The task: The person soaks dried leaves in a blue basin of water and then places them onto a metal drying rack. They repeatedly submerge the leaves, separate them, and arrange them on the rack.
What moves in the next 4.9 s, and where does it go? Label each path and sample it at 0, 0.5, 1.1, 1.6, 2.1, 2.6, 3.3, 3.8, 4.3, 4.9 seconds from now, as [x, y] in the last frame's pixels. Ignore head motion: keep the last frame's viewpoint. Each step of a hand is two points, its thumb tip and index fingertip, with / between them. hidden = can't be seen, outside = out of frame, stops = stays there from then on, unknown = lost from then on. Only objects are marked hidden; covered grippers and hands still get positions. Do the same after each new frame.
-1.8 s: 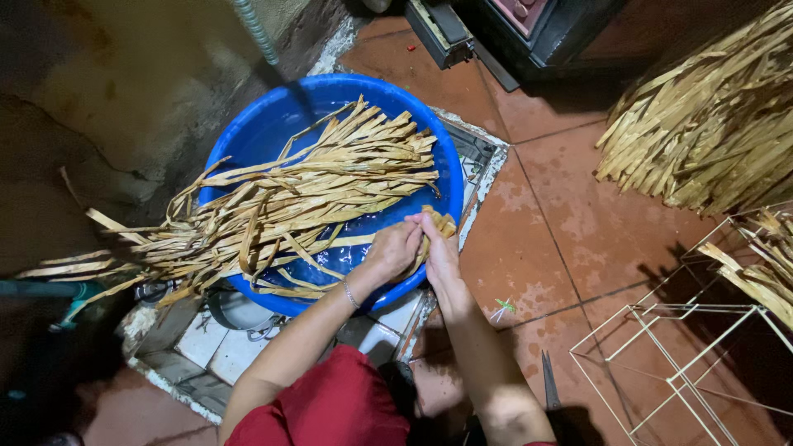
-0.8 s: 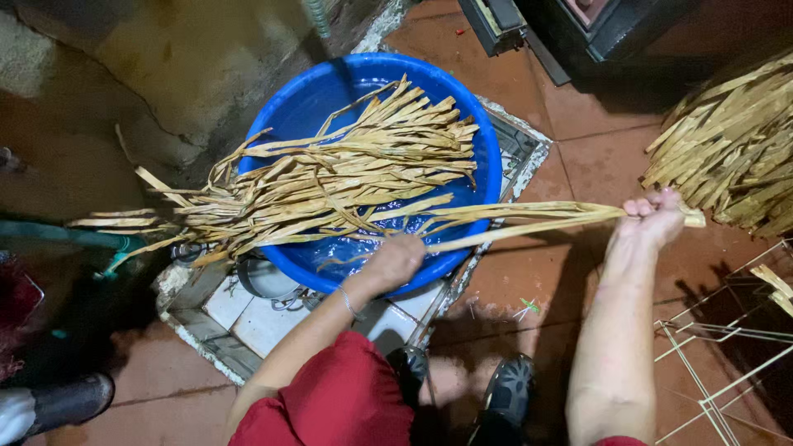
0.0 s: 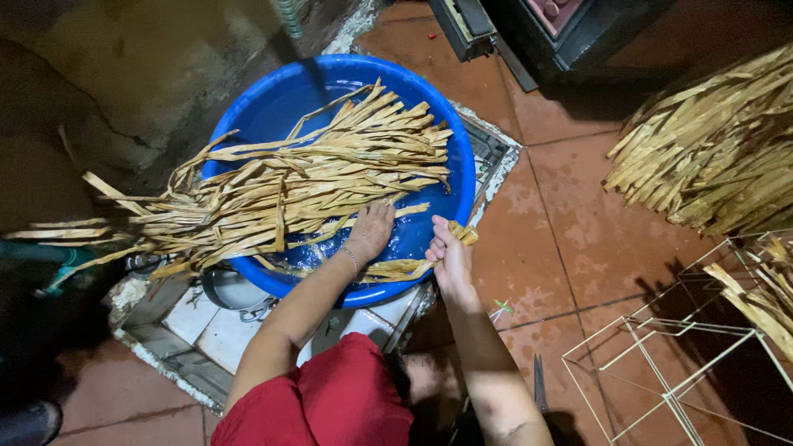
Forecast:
bunch of dried leaves: [403, 268] [422, 260] [429, 259] [414, 263] [412, 264] [415, 265] [413, 258] [426, 262] [438, 251] [512, 223]
left hand: [387, 224]/[389, 214] [422, 233]/[422, 236] [390, 216]/[390, 210] [383, 218]/[397, 199] [391, 214]/[389, 207] [407, 247]/[408, 245] [409, 235]/[407, 234] [412, 231]/[412, 215] [423, 265]/[413, 271] [413, 275]/[404, 275]
right hand: [438, 225]/[433, 217] [446, 214]/[441, 212] [452, 220]/[459, 198] [426, 236]/[422, 230] [418, 238]/[416, 227] [425, 236]/[424, 231] [422, 247]/[417, 233] [435, 218]/[432, 208] [503, 204]/[495, 209] [610, 196]/[614, 198]

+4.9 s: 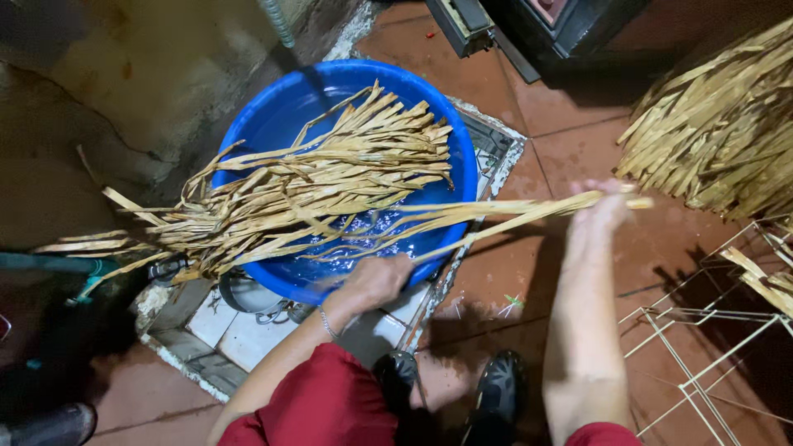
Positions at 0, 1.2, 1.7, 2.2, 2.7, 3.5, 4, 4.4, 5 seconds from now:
bunch of dried leaves: [508, 213] [379, 259] [400, 245] [394, 257] [402, 253] [429, 236] [438, 244] [426, 232] [385, 263]
left hand: [407, 269]/[399, 270] [344, 265]/[357, 239] [335, 248]/[349, 213] [376, 230]/[374, 228] [387, 221]/[388, 226] [424, 235]/[415, 239] [420, 258]/[410, 260] [355, 254]/[356, 251] [396, 215]/[384, 206]
right hand: [611, 181]/[615, 183] [386, 226]/[387, 224] [436, 204]/[433, 202] [403, 230]/[403, 225] [432, 214]/[434, 209] [436, 216]/[426, 214] [528, 195]/[528, 199] [509, 182]/[509, 181] [410, 225]/[415, 214]

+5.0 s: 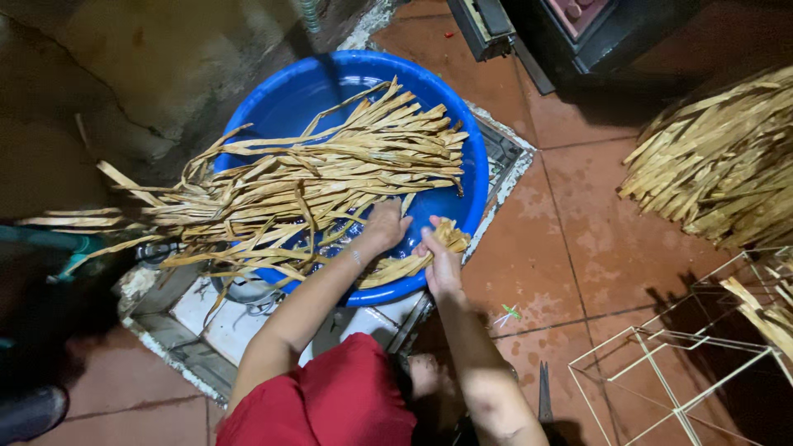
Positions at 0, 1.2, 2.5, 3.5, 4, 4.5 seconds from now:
bunch of dried leaves: [396, 266] [438, 247] [389, 264] [419, 255] [430, 247] [438, 249]
left hand: [409, 217]/[398, 208] [432, 242]/[424, 243] [360, 219]/[360, 217] [401, 256]/[399, 233] [429, 231]/[432, 221] [424, 265]/[417, 265]
right hand: [426, 230]/[431, 220] [482, 215]/[472, 215] [408, 236]/[416, 227] [426, 227]/[423, 216] [437, 222]/[426, 219] [524, 213]/[514, 215]

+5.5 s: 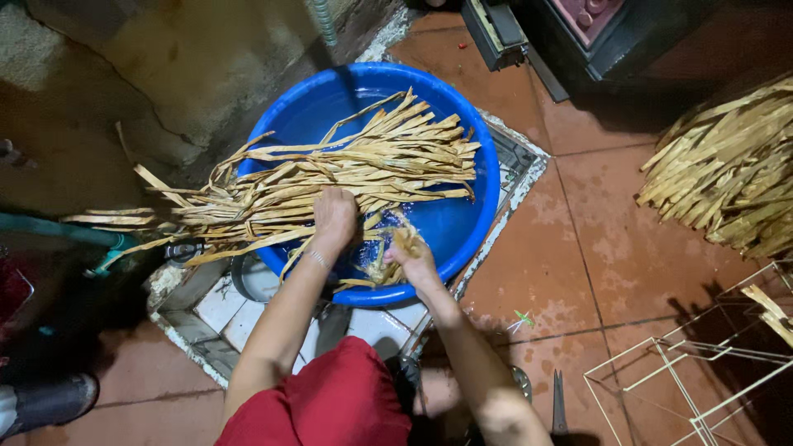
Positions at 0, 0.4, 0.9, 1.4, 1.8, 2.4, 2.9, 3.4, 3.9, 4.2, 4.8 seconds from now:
bunch of dried leaves: [390, 254] [402, 262] [405, 269] [410, 271] [409, 273] [426, 256] [441, 250] [464, 235] [509, 225] [509, 228] [416, 231]
left hand: [352, 207]/[347, 202] [342, 195]/[344, 189] [353, 214]/[349, 211] [332, 214]/[328, 208] [402, 223]/[405, 217] [432, 228]/[436, 225] [444, 249]/[437, 249] [412, 255]/[407, 255] [382, 241]/[382, 221] [417, 276]/[409, 222] [393, 248]/[386, 246]
right hand: [390, 246]/[391, 241] [422, 235]/[429, 234] [433, 230]/[419, 226] [451, 233]/[446, 232] [440, 238]/[436, 236] [449, 228]/[437, 217] [499, 222]/[488, 220] [580, 206]/[575, 204] [630, 193]/[626, 192] [630, 189]/[622, 187] [460, 202]/[461, 205]

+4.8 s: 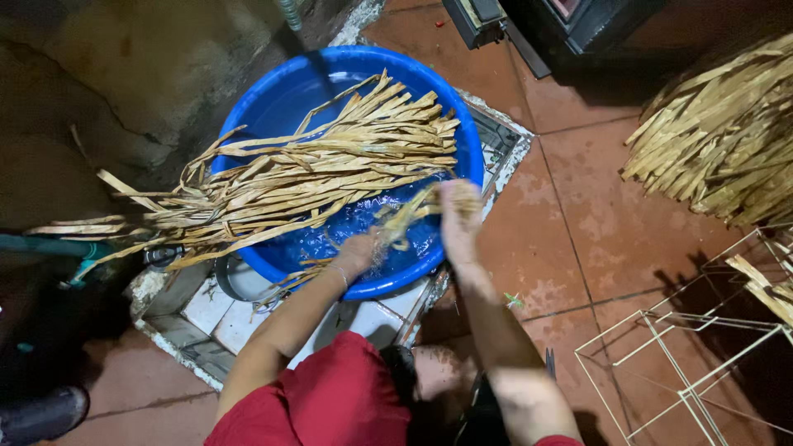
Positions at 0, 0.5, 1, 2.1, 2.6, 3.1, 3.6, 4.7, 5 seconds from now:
bunch of dried leaves: [403, 221] [371, 221] [387, 200] [456, 105] [534, 99] outside outside outside outside
left hand: [380, 237]/[373, 236] [350, 252]/[351, 250] [361, 234]/[362, 225] outside unknown
right hand: [446, 189]/[446, 192] [386, 221]/[387, 210] [421, 175]/[419, 179] [433, 196]/[438, 182] [641, 154]/[663, 125] outside outside outside outside

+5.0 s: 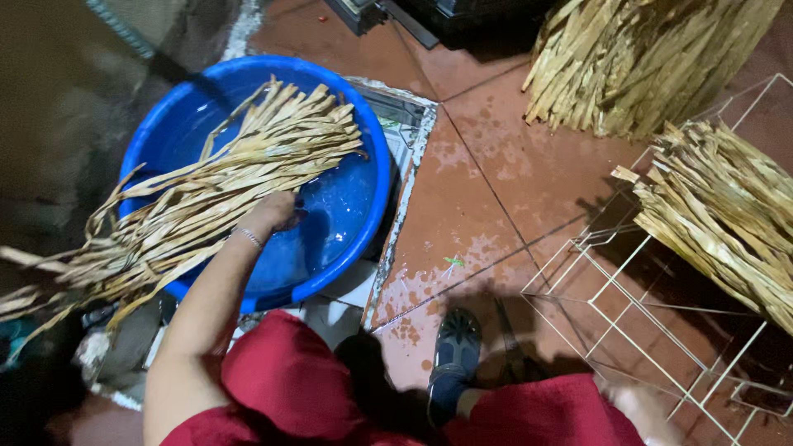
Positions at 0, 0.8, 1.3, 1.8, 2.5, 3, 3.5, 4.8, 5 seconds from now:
few dried leaf strips: hidden hidden hidden hidden [226, 280] [253, 208] [316, 220] [280, 227] [286, 230]
left hand: [296, 220]/[292, 214] [293, 233]/[293, 227] [234, 207]/[222, 185] [253, 264]/[252, 249] [274, 234]/[275, 237] [274, 202]/[278, 202] [287, 235]/[286, 236] [266, 253]/[271, 248] [269, 261]/[273, 258]
right hand: [535, 341]/[541, 339] [439, 255]/[444, 256] [470, 253]/[475, 253] [532, 254]/[538, 249] [371, 257]/[374, 255] [278, 192]/[270, 202] [372, 163]/[363, 169] [290, 216]/[292, 211] [296, 208]/[298, 205]

